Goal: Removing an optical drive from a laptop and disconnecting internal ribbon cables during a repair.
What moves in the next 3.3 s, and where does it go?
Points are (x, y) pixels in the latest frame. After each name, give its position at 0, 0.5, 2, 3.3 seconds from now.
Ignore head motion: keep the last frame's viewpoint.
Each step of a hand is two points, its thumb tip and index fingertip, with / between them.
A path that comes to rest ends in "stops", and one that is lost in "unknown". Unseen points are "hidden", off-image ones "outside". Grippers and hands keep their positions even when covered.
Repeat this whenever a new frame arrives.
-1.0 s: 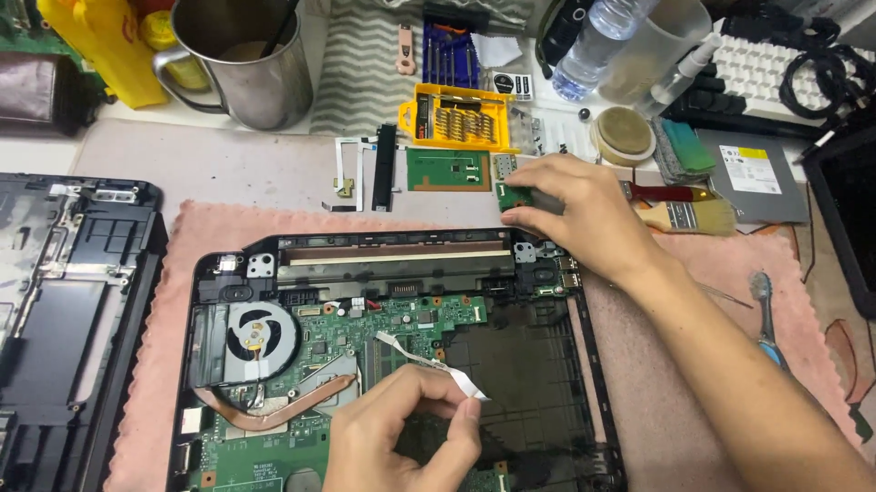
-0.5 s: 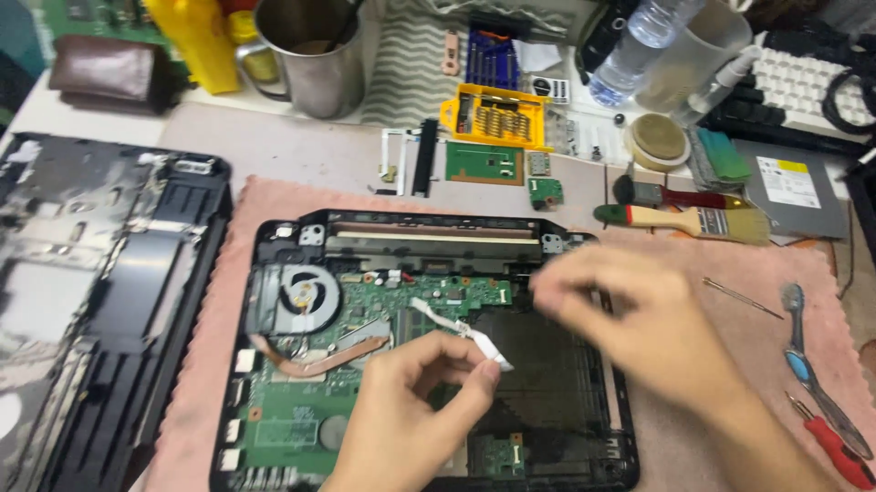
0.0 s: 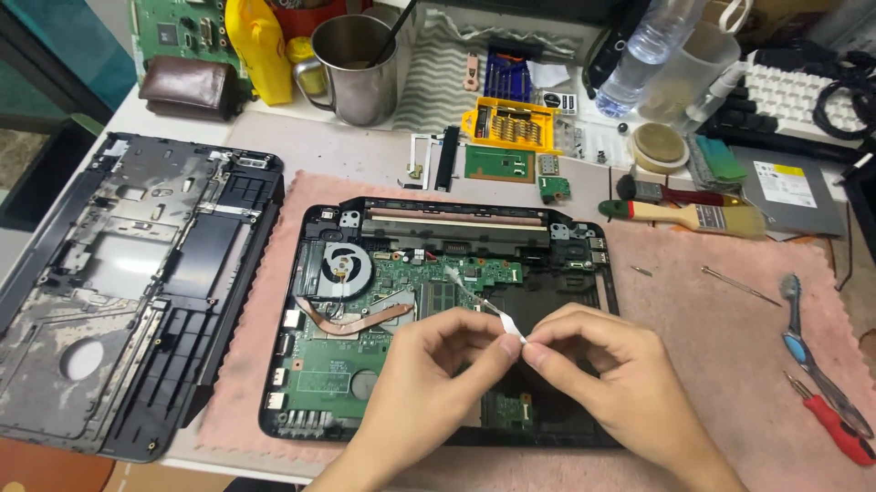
white ribbon cable: (490, 307) (473, 322) (377, 130) (399, 152)
left hand: (516, 345)/(519, 342) (481, 333)/(485, 345) (313, 235)/(324, 223) (438, 333)/(444, 299)
right hand: (530, 350)/(527, 358) (502, 362)/(507, 376) (393, 103)/(391, 101) (611, 270)/(602, 261)

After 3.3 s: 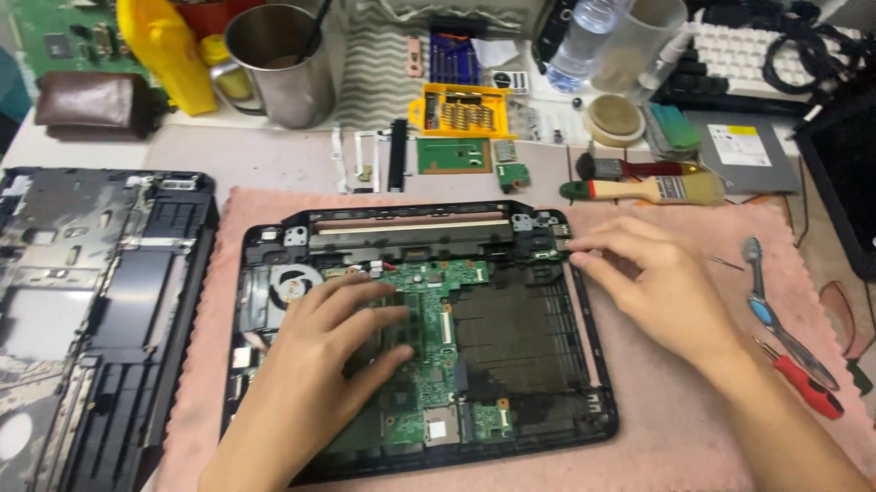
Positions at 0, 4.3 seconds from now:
red-handled screwdriver: (803, 383) (664, 279)
left hand: (407, 353)/(409, 315) (274, 187)/(289, 140)
right hand: (579, 260)/(570, 251) (646, 274)/(642, 265)

